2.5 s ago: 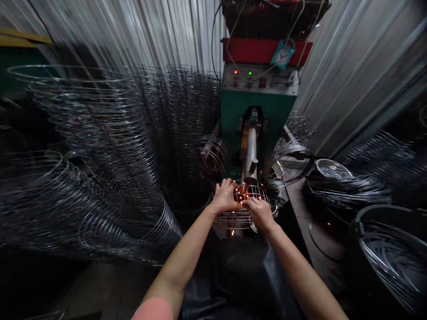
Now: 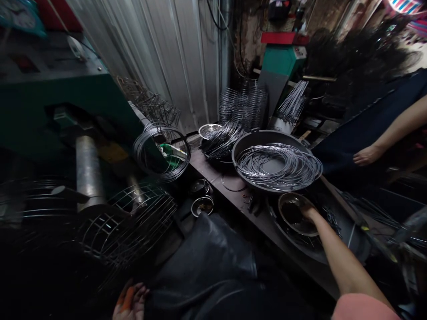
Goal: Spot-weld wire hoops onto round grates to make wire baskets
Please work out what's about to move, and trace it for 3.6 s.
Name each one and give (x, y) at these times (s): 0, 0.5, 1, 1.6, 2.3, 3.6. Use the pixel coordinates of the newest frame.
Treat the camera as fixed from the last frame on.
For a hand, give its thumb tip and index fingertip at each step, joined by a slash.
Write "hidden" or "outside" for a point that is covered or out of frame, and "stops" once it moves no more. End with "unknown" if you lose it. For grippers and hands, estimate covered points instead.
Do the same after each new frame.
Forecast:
round wire grate basket: (127, 226) (127, 226) (127, 226) (123, 223) (136, 242) (157, 232)
small flat metal pieces: hidden (258, 216) (185, 253) (191, 231) (210, 226) (159, 236)
left hand: (134, 290)/(130, 289) (177, 272)/(165, 250) (199, 282)/(173, 230) (117, 252)/(60, 257) (123, 261)/(87, 254) (152, 253)/(124, 230)

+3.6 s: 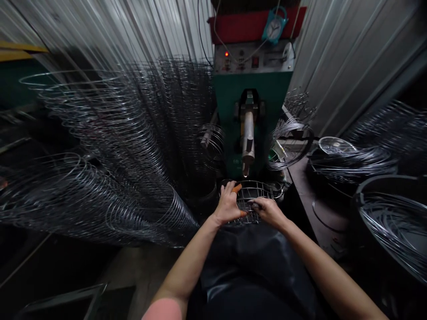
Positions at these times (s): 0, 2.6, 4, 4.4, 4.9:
round wire grate basket: (252, 203) (241, 179) (243, 203) (241, 199) (242, 196)
small flat metal pieces: (256, 207) (284, 223) (251, 206) (249, 202) (248, 193)
left hand: (247, 214)/(242, 185) (234, 192)/(216, 171) (241, 210)/(241, 183) (240, 206)/(239, 179) (241, 199)/(239, 174)
right hand: (254, 207)/(246, 203) (280, 218)/(279, 216) (248, 209)/(243, 204) (249, 204)/(243, 202) (247, 194)/(244, 196)

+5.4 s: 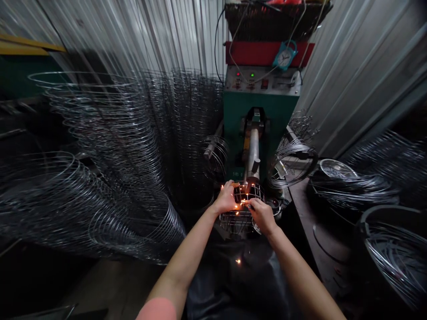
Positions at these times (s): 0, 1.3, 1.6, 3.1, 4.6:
round wire grate basket: (240, 209) (243, 214) (242, 216) (242, 217) (233, 236)
small flat metal pieces: (248, 204) (271, 277) (271, 278) hidden hidden
right hand: (248, 207)/(244, 203) (261, 274)/(260, 276) (261, 275)/(259, 277) (258, 194)/(260, 202) (272, 242)/(268, 240)

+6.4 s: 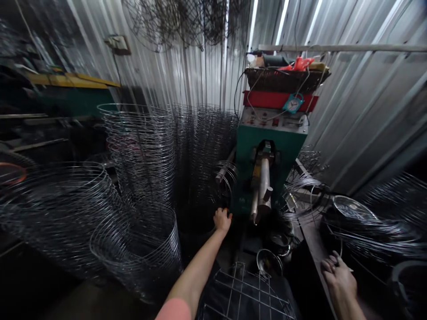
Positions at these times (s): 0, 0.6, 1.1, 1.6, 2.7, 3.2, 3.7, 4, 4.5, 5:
round wire grate basket: (247, 298) (247, 298) (247, 298) outside outside outside outside outside stops
thin wire hoop: hidden (373, 225) outside outside outside outside outside outside stops
thin wire hoop: (227, 191) (212, 195) (190, 262) hidden hidden hidden hidden (183, 258) (250, 271) outside
left hand: (231, 215)/(228, 211) (216, 211)/(213, 204) (202, 240)/(204, 236) (203, 290)/(207, 279) unknown

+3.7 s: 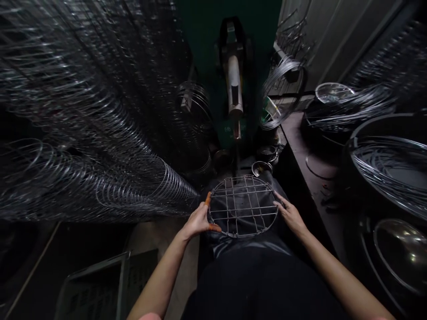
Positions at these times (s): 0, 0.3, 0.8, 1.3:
thin wire hoop: hidden (181, 181) (232, 167) (243, 204)
left hand: (218, 229)/(209, 193) (178, 190)/(172, 178) (184, 189)/(190, 179) (210, 193)/(208, 181)
right hand: (274, 202)/(272, 192) (282, 191)/(279, 185) (277, 175)/(272, 165) (276, 189)/(273, 182)

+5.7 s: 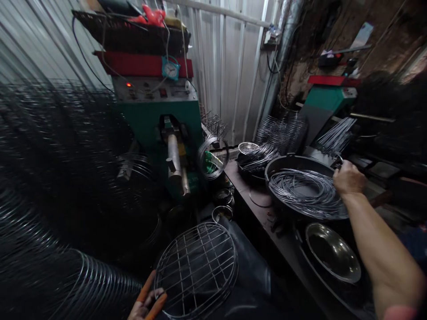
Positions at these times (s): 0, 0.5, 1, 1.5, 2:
round wire grate basket: (197, 269) (200, 263) (199, 260) (203, 258) (202, 257)
thin wire hoop: (197, 271) (200, 265) (200, 262) (203, 261) (202, 259)
thin wire hoop: (197, 268) (200, 262) (199, 259) (203, 258) (203, 257)
thin wire hoop: (319, 173) (263, 209) (193, 252) (202, 255) (202, 255)
left hand: (164, 295)/(153, 273) (168, 284)/(155, 267) (140, 284)/(154, 274) (158, 270)/(157, 262) (162, 270)/(164, 262)

